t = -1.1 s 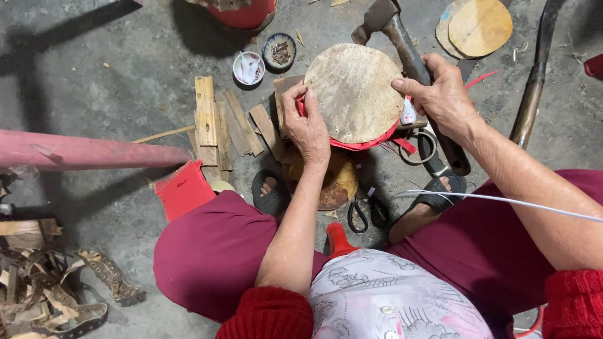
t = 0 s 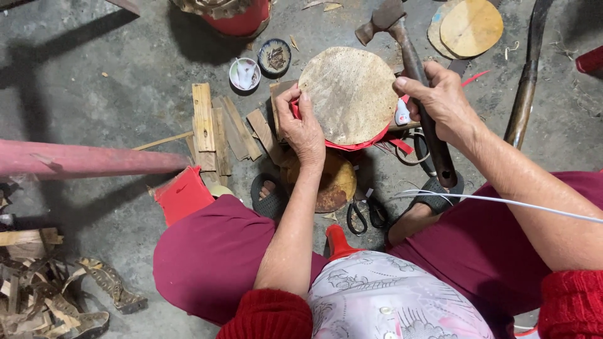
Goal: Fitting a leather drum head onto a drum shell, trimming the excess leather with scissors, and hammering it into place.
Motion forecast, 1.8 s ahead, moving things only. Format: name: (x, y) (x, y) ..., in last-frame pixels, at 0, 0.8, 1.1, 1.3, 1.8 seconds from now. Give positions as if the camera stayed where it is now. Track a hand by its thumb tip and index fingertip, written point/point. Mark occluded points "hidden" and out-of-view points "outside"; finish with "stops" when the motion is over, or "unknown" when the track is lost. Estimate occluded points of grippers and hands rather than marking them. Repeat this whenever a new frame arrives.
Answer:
claw hammer with dark handle: (416, 77) (414, 79) (404, 67) (379, 95) (442, 82)
right hand: (400, 84)/(407, 81) (395, 91)/(409, 83) (399, 83)/(396, 64) (376, 108)/(367, 70) (433, 87)/(437, 63)

